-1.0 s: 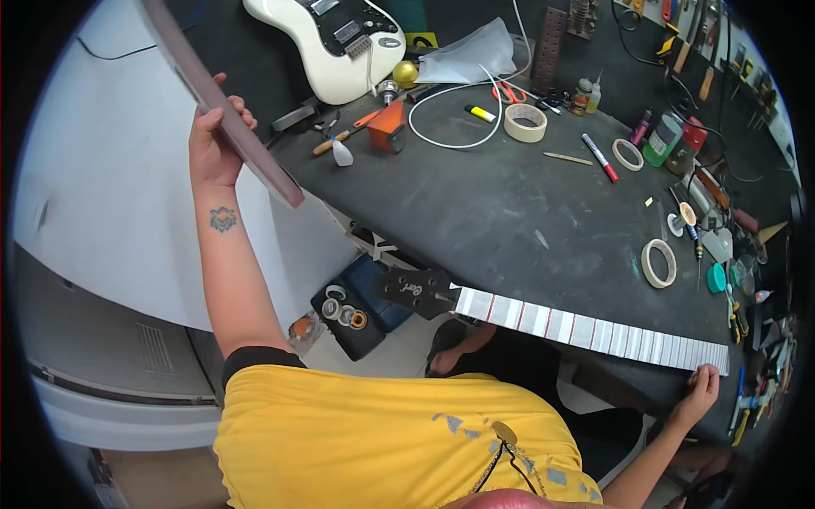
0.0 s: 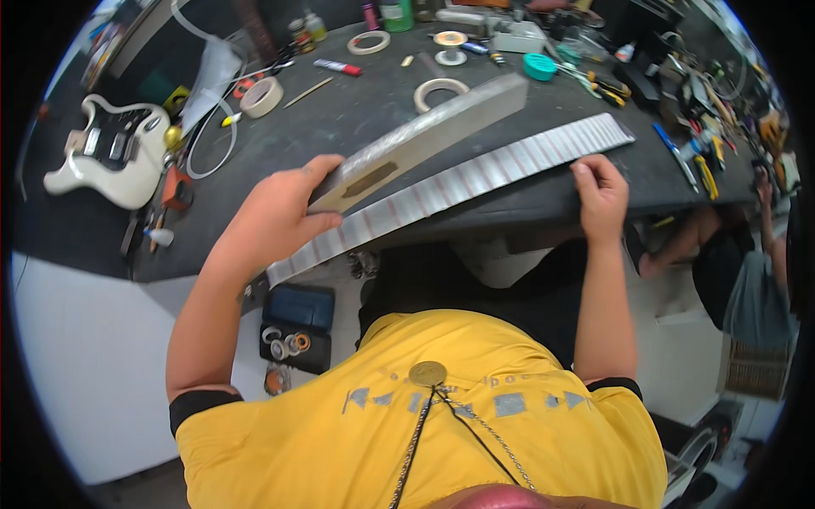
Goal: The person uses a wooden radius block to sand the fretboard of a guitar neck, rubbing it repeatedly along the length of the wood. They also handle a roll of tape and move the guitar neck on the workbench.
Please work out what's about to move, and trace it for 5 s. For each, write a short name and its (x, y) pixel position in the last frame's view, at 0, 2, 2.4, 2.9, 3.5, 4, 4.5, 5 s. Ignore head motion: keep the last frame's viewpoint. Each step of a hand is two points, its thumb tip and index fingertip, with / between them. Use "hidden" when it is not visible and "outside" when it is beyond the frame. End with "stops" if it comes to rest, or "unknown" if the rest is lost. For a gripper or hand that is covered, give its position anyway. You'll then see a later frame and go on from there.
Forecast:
long wooden radius sanding block: (418, 143) (365, 193) (357, 203) (375, 197) (368, 120) (387, 117) (397, 114) (403, 120)
guitar neck with taped fretboard: (439, 191) (347, 227) (334, 236) (343, 232) (335, 150) (336, 135) stops
left hand: (334, 222)/(340, 165) (276, 258)/(274, 212) (284, 264)/(277, 225) (299, 272)/(293, 209) (275, 180)/(285, 119) (238, 127)/(246, 110) (266, 133)/(268, 118) (270, 137)/(269, 119)
right hand: (577, 165)/(576, 168) (491, 164)/(474, 115) (480, 171)/(467, 133) (515, 183)/(492, 136) (494, 140)/(489, 97) (605, 71)/(591, 71) (563, 70)/(548, 79) (555, 85)/(549, 81)

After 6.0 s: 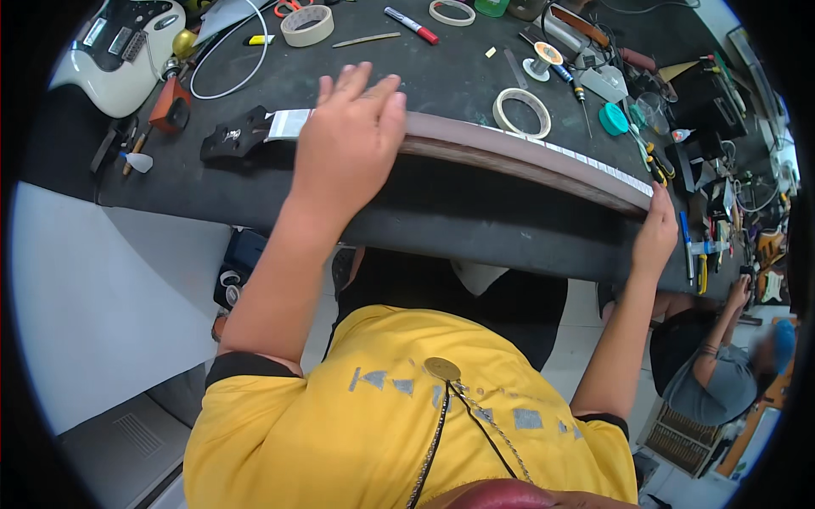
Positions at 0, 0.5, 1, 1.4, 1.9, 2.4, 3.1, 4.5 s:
long wooden radius sanding block: (520, 151) (535, 149) (527, 149) (542, 148) (541, 140) (521, 131) (388, 103) (438, 106)
left hand: (373, 94)/(370, 75) (393, 94)/(387, 76) (375, 96)/(372, 79) (408, 96)/(407, 82) (403, 86)/(399, 89) (381, 82)/(373, 89) (249, 78)/(254, 91) (269, 66)/(278, 70)
right hand: (650, 186)/(649, 177) (654, 181)/(652, 174) (642, 174)/(641, 175) (648, 169)/(649, 169) (646, 155)/(642, 165) (639, 142)/(632, 161) (550, 101)/(568, 117) (658, 147)/(626, 137)

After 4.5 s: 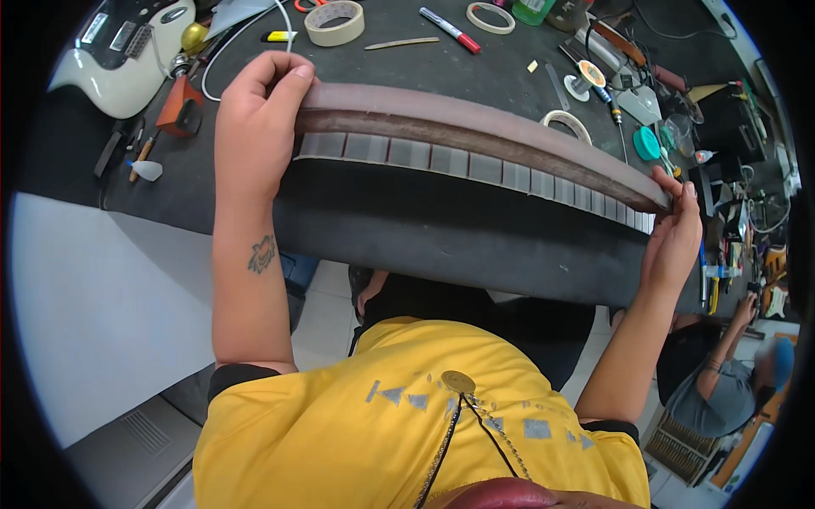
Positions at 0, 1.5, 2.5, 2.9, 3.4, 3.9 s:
long wooden radius sanding block: (497, 132) (554, 77) (511, 161) (441, 148) (431, 149) (424, 143)
left hand: (303, 66)/(312, 71) (138, 79)/(151, 61) (366, 87)/(355, 76) (278, 96)/(276, 79) (262, 100)/(262, 80) (260, 99)/(265, 80)
right hand: (693, 189)/(664, 173) (745, 168)/(713, 141) (670, 168)/(654, 178) (632, 144)/(618, 163) (623, 140)/(611, 151) (622, 135)/(611, 154)

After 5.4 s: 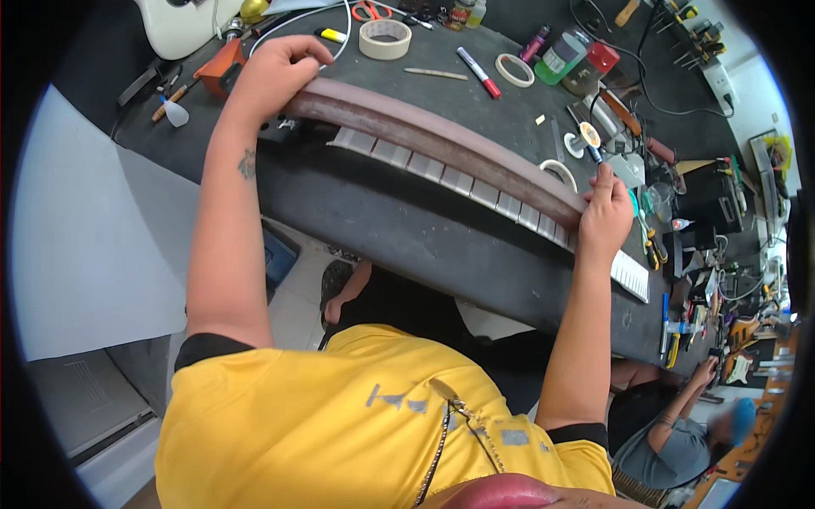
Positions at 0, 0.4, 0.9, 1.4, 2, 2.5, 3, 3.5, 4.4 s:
long wooden radius sanding block: (448, 140) (550, 197) (586, 227) (583, 224) (560, 205) (451, 143) (449, 138) (502, 172) (488, 163)
left hand: (328, 74)/(348, 69) (463, 119)/(472, 117) (506, 140)/(509, 137) (504, 137)/(508, 132) (469, 124)/(476, 125) (318, 71)/(340, 70) (328, 64)/(343, 65) (384, 86)/(380, 85) (335, 131)/(364, 91)
right hand: (615, 176)/(600, 184) (661, 231)/(648, 235) (669, 245)/(657, 250) (670, 248)/(658, 256) (657, 236)/(648, 247) (607, 172)/(600, 190) (604, 172)/(595, 195) (626, 200)/(612, 209) (625, 200)/(616, 214)

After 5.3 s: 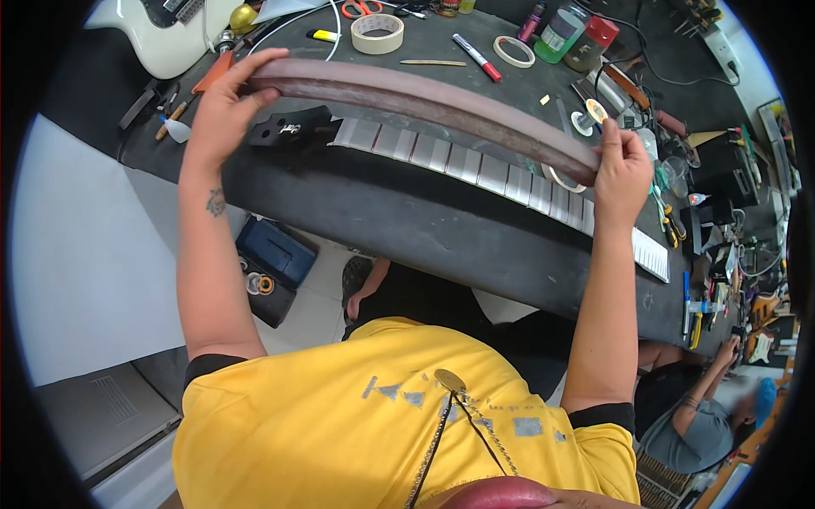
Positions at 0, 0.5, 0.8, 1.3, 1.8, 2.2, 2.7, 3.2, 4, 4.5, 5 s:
long wooden radius sanding block: (436, 101) (512, 154) (420, 126) (425, 123) (430, 129) (515, 165) (491, 170) (488, 160) (533, 165) (490, 146) (449, 130)
left hand: (280, 98)/(290, 57) (365, 133)/(390, 89) (269, 126)/(283, 82) (275, 120)/(287, 76) (278, 119)/(294, 76) (354, 137)/(382, 96) (332, 149)/(357, 104) (326, 139)/(349, 93) (394, 139)/(424, 95) (320, 124)/(342, 81) (280, 116)/(300, 76)
right hand: (610, 122)/(604, 140) (651, 181)/(642, 194) (594, 138)/(592, 157) (591, 136)/(592, 153) (598, 141)/(596, 161) (646, 188)/(638, 203) (644, 192)/(633, 210) (635, 182)/(628, 202) (660, 186)/(652, 200) (619, 164)/(618, 181) (593, 144)/(595, 165)

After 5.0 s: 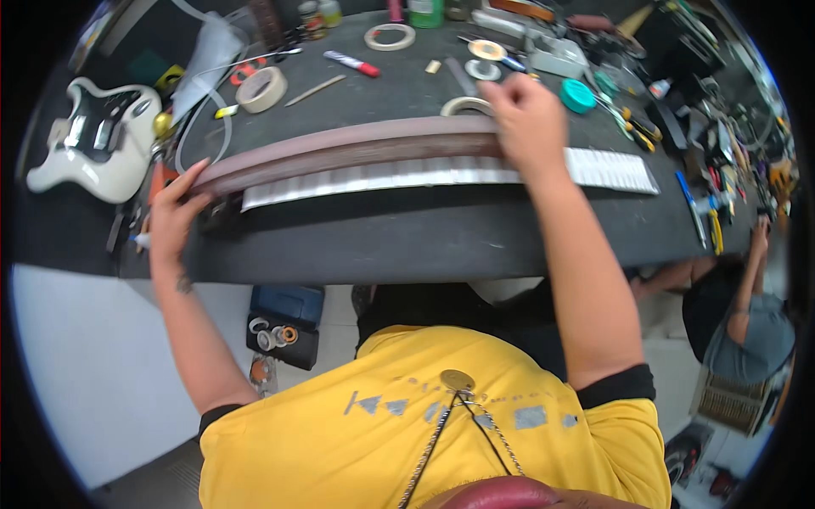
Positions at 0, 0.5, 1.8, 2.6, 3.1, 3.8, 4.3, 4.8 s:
long wooden radius sanding block: (339, 148) (318, 159) (514, 168) (585, 169) (601, 180) (507, 166) (517, 157) (533, 151)
left hand: (209, 200)/(210, 160) (202, 210)/(200, 170) (348, 190)/(364, 141) (439, 183)/(461, 137) (459, 185)/(488, 141) (322, 197)/(336, 146) (346, 187)/(362, 135) (381, 177)/(403, 124)
right hand: (495, 86)/(513, 106) (481, 90)/(503, 114) (639, 140)/(637, 161) (671, 147)/(668, 165) (679, 156)/(678, 171) (615, 128)/(618, 148) (623, 125)/(623, 139) (642, 124)/(642, 138)

